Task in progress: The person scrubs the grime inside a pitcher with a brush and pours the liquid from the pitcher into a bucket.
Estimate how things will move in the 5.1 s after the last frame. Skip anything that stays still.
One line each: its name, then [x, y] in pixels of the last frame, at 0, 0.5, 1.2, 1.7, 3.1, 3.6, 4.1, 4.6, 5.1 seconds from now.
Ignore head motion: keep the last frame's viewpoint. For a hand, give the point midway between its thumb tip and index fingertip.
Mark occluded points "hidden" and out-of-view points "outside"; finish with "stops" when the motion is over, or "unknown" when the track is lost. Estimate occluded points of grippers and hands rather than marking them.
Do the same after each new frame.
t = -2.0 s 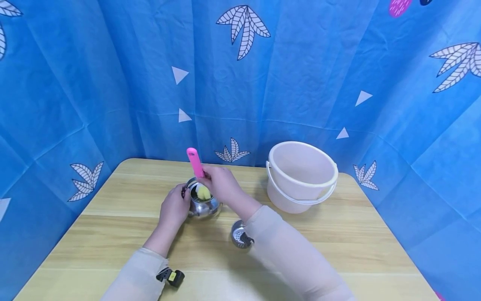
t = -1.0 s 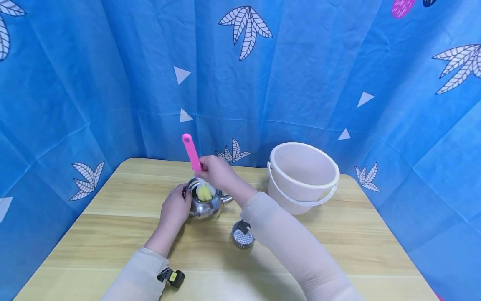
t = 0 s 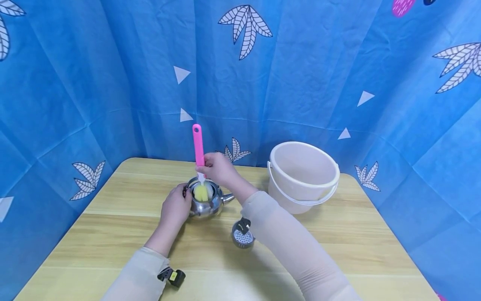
pink-handled yellow sponge brush: [200, 163] [202, 163] [208, 165] [212, 168] [213, 173] [211, 176] [206, 178] [204, 178] [201, 177]
right hand: [193, 168] [194, 167] [200, 168] [203, 170] [203, 175] [202, 178] [199, 182] stops

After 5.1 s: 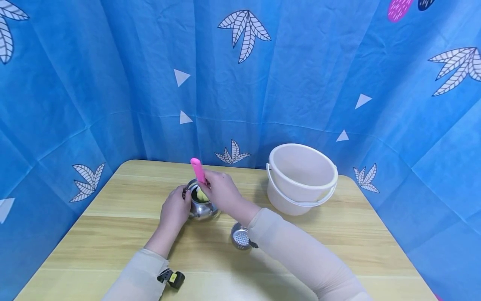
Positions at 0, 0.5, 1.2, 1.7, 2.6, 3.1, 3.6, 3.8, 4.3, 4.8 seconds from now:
pink-handled yellow sponge brush: [201, 179] [199, 176] [197, 172] [199, 169] [203, 165] [206, 165] [208, 165] [210, 165] [212, 166] [214, 169]
right hand: [195, 184] [195, 180] [192, 177] [193, 174] [197, 171] [198, 169] [200, 169] [201, 169] [203, 169] [205, 171]

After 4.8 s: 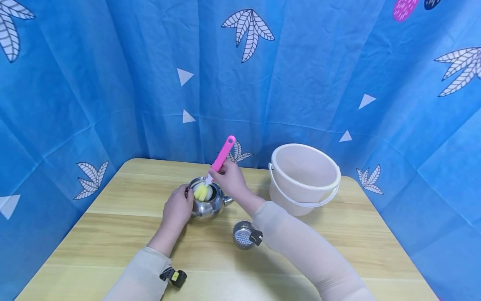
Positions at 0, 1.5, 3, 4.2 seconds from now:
pink-handled yellow sponge brush: [216, 168] [214, 175] [204, 180] [196, 180]
right hand: [207, 170] [205, 177] [198, 185] [192, 185]

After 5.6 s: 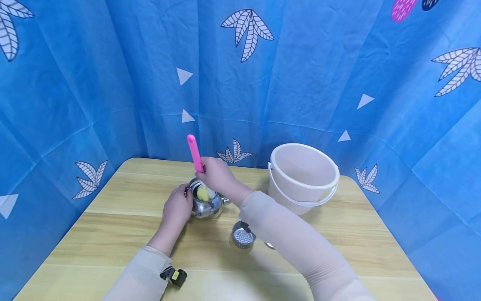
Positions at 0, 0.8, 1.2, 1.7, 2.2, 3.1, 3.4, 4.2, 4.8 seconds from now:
pink-handled yellow sponge brush: [199, 168] [203, 166] [205, 166] [210, 166] [212, 167] [210, 171] [206, 174] [198, 179] [194, 178]
right hand: [193, 173] [196, 171] [198, 170] [201, 169] [204, 169] [202, 173] [199, 176] [193, 183] [190, 183]

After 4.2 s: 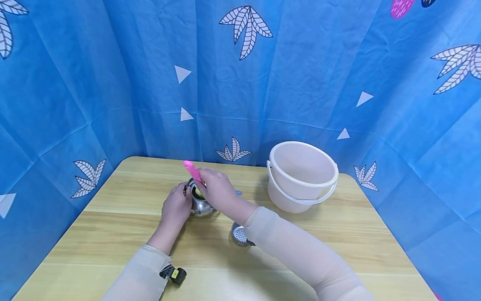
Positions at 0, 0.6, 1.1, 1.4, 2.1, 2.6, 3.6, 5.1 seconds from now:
pink-handled yellow sponge brush: [197, 178] [192, 177] [192, 174] [193, 173] [197, 169] [202, 168] [214, 166] [225, 162]
right hand: [191, 182] [188, 182] [188, 180] [188, 177] [191, 174] [195, 172] [205, 168] [219, 158]

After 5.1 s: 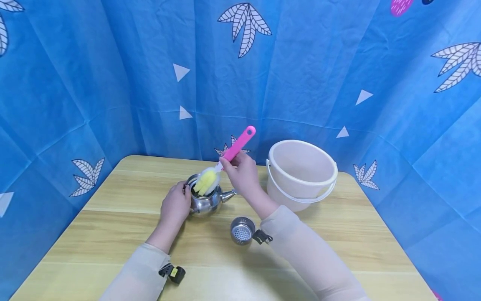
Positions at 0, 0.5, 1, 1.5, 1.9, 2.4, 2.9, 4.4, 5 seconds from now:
pink-handled yellow sponge brush: [224, 161] [232, 158] [243, 158] [259, 161] [272, 163] [295, 166] [319, 168] [348, 183] [347, 191]
right hand: [218, 157] [225, 153] [237, 153] [252, 157] [265, 159] [288, 161] [313, 162] [345, 178] [347, 185]

